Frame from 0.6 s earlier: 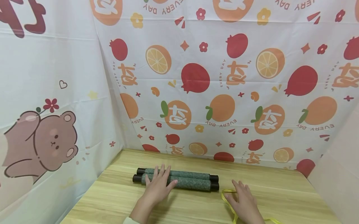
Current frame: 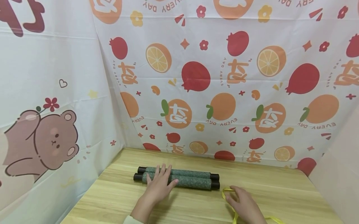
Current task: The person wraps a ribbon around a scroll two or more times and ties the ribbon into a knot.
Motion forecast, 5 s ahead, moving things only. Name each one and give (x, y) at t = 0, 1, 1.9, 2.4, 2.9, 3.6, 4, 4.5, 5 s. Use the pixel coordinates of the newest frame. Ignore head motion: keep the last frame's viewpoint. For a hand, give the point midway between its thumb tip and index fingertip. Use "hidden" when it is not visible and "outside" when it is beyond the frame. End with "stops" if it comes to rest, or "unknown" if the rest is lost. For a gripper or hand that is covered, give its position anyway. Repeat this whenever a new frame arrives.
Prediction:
yellow ribbon: (233, 210) (221, 216) (214, 217) (202, 210) (194, 202) (194, 206) stops
right hand: (218, 193) (199, 204) (195, 207) (209, 215) (249, 218) (291, 223) (297, 223) (292, 218) outside

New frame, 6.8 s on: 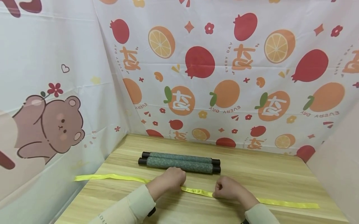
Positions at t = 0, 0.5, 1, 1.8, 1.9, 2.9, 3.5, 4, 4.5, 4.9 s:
green scroll with black ends: (179, 162) (179, 162) (179, 162) (179, 162) (179, 162) (180, 163) (181, 163) (182, 155) (179, 155) (183, 164)
left hand: (170, 188) (171, 185) (172, 186) (170, 186) (170, 186) (170, 187) (170, 186) (171, 186) (171, 148) (175, 152)
right hand: (207, 195) (208, 194) (208, 195) (196, 176) (193, 172) (183, 166) (184, 168) (185, 163) (179, 173) (178, 177)

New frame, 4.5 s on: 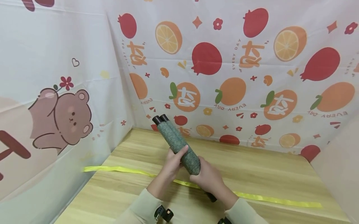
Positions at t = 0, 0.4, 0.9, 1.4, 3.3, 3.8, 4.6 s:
green scroll with black ends: (183, 151) (187, 160) (194, 168) (198, 174) (202, 179) (207, 183) (207, 187)
left hand: (175, 144) (180, 148) (188, 154) (194, 161) (199, 164) (204, 169) (200, 162)
right hand: (183, 169) (182, 172) (183, 202) (188, 202) (194, 216) (193, 197) (200, 195)

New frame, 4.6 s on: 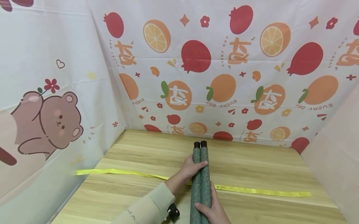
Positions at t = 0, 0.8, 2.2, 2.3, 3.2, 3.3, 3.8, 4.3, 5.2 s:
left hand: (194, 159) (193, 160) (194, 178) (194, 179) (194, 180) (194, 180) (194, 179) (190, 170) (172, 182)
right hand: (194, 192) (196, 190) (194, 188) (194, 189) (192, 192) (193, 193) (194, 190) (199, 178) (213, 191)

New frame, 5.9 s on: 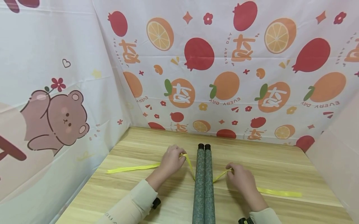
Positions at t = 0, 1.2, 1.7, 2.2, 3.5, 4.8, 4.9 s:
yellow ribbon: (195, 177) (203, 162) (209, 162) (206, 166) (206, 163) stops
left hand: (176, 157) (196, 156) (205, 168) (204, 160) (200, 154) (197, 155) (196, 154)
right hand: (219, 171) (211, 152) (200, 152) (202, 153) (204, 168) stops

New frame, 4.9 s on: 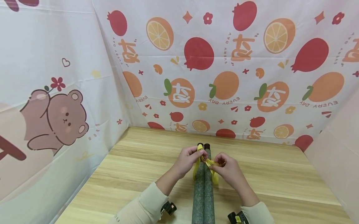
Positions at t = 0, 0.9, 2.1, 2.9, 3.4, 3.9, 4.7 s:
yellow ribbon: (205, 162) (206, 156) (204, 174) stops
left hand: (196, 153) (175, 141) (130, 151) (125, 154) (119, 145) (101, 136) (176, 157)
right hand: (203, 166) (231, 152) (255, 169) (266, 175) (272, 172) unknown

